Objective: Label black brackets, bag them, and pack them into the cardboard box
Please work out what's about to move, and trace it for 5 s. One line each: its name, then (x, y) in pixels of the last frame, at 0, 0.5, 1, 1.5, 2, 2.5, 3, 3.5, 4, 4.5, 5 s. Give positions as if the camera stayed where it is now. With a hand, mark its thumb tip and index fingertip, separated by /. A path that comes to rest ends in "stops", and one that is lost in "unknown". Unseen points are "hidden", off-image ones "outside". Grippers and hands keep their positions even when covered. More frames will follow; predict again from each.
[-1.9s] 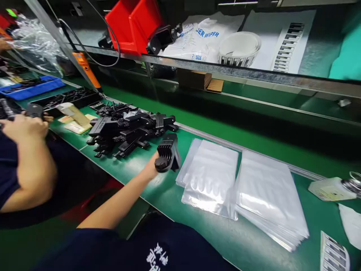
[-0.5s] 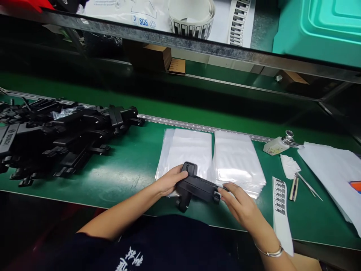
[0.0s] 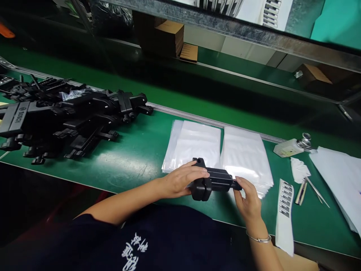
black plastic bracket: (210, 181) (206, 183) (209, 178) (218, 177) (208, 171) (207, 168) (214, 181) (217, 178) (209, 172) (194, 177) (196, 174)
left hand: (198, 190)/(208, 179) (197, 188)/(199, 167) (200, 167)/(198, 160) (208, 171)/(207, 159) (196, 153)/(198, 155) (195, 153)/(199, 149) (208, 170)/(214, 156) (199, 190)/(210, 163) (192, 161)/(201, 165) (195, 153)/(204, 157) (199, 152)/(205, 155)
right hand: (237, 187)/(238, 179) (234, 190)/(229, 184) (238, 190)/(233, 179) (238, 180)/(232, 180) (232, 182)/(227, 174) (224, 178)/(223, 166) (213, 196)/(220, 177) (228, 185)/(224, 175) (228, 178)/(224, 176) (202, 192)/(208, 176) (291, 216)/(293, 221)

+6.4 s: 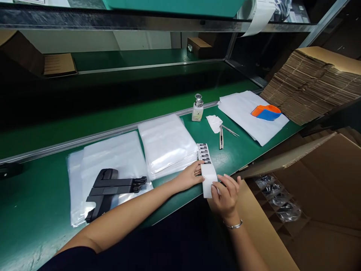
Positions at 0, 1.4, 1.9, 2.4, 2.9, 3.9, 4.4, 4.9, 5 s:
black plastic bracket: (110, 189) (99, 201) (98, 200) (109, 197) (84, 196) (114, 186) (151, 186) (134, 200) (114, 215)
small barcode label: (214, 184) (124, 193) (124, 193) (121, 193) (116, 194) (137, 169) (142, 179) (146, 190) (147, 192)
clear plastic bag: (115, 173) (115, 173) (115, 173) (115, 173) (116, 178) (119, 174) (122, 175) (114, 185) (116, 183)
left hand: (207, 179)/(209, 164) (113, 190)/(122, 179) (112, 206)/(124, 196) (119, 200)/(133, 197) (96, 200)/(104, 194) (110, 215)/(122, 209) (104, 221)/(116, 221) (100, 214)/(102, 221) (109, 207)/(111, 210)
right hand: (213, 184)/(211, 182) (127, 186)/(131, 191) (127, 187)/(131, 192) (146, 185)/(140, 175) (140, 188)/(121, 180) (148, 174)/(158, 156) (160, 174)/(163, 158) (155, 182)/(161, 161) (148, 196)/(154, 169)

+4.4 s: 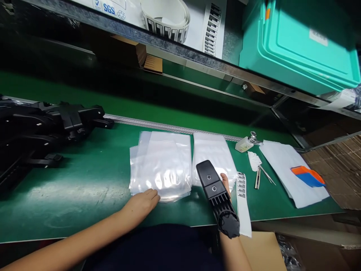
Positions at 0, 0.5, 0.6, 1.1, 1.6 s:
black plastic bracket: (217, 196) (209, 201) (197, 205) (189, 195) (179, 178)
small barcode label: (204, 184) (205, 195) (206, 197) (189, 193) hidden
clear plastic bag: (168, 167) (165, 173) (165, 172) (166, 179) (180, 182)
left hand: (150, 200)/(154, 205) (155, 193)/(153, 200) (161, 191)/(161, 195) (172, 194)/(174, 198) (216, 209)/(224, 204)
right hand: (217, 187)/(214, 172) (218, 194)/(217, 176) (212, 203)/(212, 180) (201, 199)/(203, 187) (188, 188)/(186, 180)

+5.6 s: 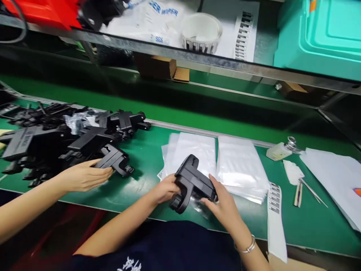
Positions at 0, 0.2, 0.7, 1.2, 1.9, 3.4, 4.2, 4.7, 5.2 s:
black plastic bracket: (192, 183) (197, 188) (196, 187) (204, 186) (197, 194) (200, 178) (192, 167) (219, 188) (220, 192)
left hand: (187, 181)/(194, 176) (188, 177)/(193, 173) (189, 172)/(192, 174) (192, 191)/(199, 177) (188, 204)/(193, 183) (191, 168)/(192, 163) (179, 152)/(186, 157) (208, 187)/(214, 161) (215, 176)/(219, 166)
right hand: (203, 195)/(206, 172) (215, 200)/(212, 182) (222, 193)/(216, 186) (228, 191)/(231, 182) (221, 184)/(214, 184) (221, 179)/(218, 177) (194, 205)/(189, 195) (231, 181)/(219, 177) unknown

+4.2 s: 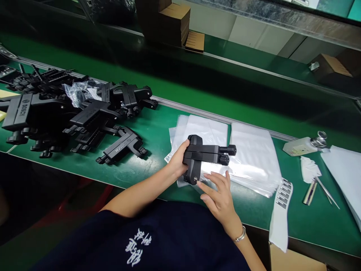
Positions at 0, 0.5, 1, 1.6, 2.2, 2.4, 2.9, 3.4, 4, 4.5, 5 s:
black plastic bracket: (202, 156) (231, 182) (234, 188) (224, 175) (199, 176) (201, 175) (199, 165) (204, 167) (204, 167) (204, 167) (208, 173)
white strip of barcode labels: (280, 213) (280, 213) (280, 213) (280, 213) (280, 213) (280, 213) (277, 213) (277, 224) (279, 218) (289, 208) (289, 208)
small barcode label: hidden hidden hidden hidden hidden hidden hidden hidden (299, 217) (310, 198) (212, 175)
left hand: (189, 138)/(196, 144) (222, 182)/(230, 153) (232, 170)/(235, 160) (206, 163)/(214, 164) (202, 149)/(212, 156) (204, 149)/(213, 156) (206, 153)/(200, 141) (287, 216)/(290, 204) (298, 225)/(293, 206) (215, 155)/(214, 147) (202, 165)/(207, 156)
right hand: (203, 196)/(198, 185) (245, 175)/(231, 170) unknown

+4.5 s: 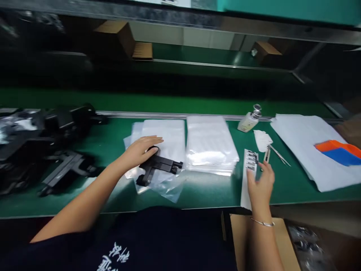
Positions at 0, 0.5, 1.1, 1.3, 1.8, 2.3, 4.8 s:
black plastic bracket: (156, 165) (163, 170) (163, 170) (162, 169) (167, 171) (164, 170) (179, 188)
small barcode label: (257, 163) (166, 170) (165, 170) (166, 170) (166, 170) (166, 170) (186, 183)
left hand: (162, 150)/(167, 143) (156, 163)/(162, 154) (156, 164)/(162, 154) (154, 166)/(159, 154) (160, 171)/(169, 171) (149, 173)/(160, 169) (156, 169)/(159, 172)
right hand: (246, 169)/(253, 162) (170, 165)/(172, 171) (169, 165)/(171, 171) (168, 166)/(170, 171) (180, 172)/(180, 158) (178, 173)/(176, 159) (188, 188)/(186, 173)

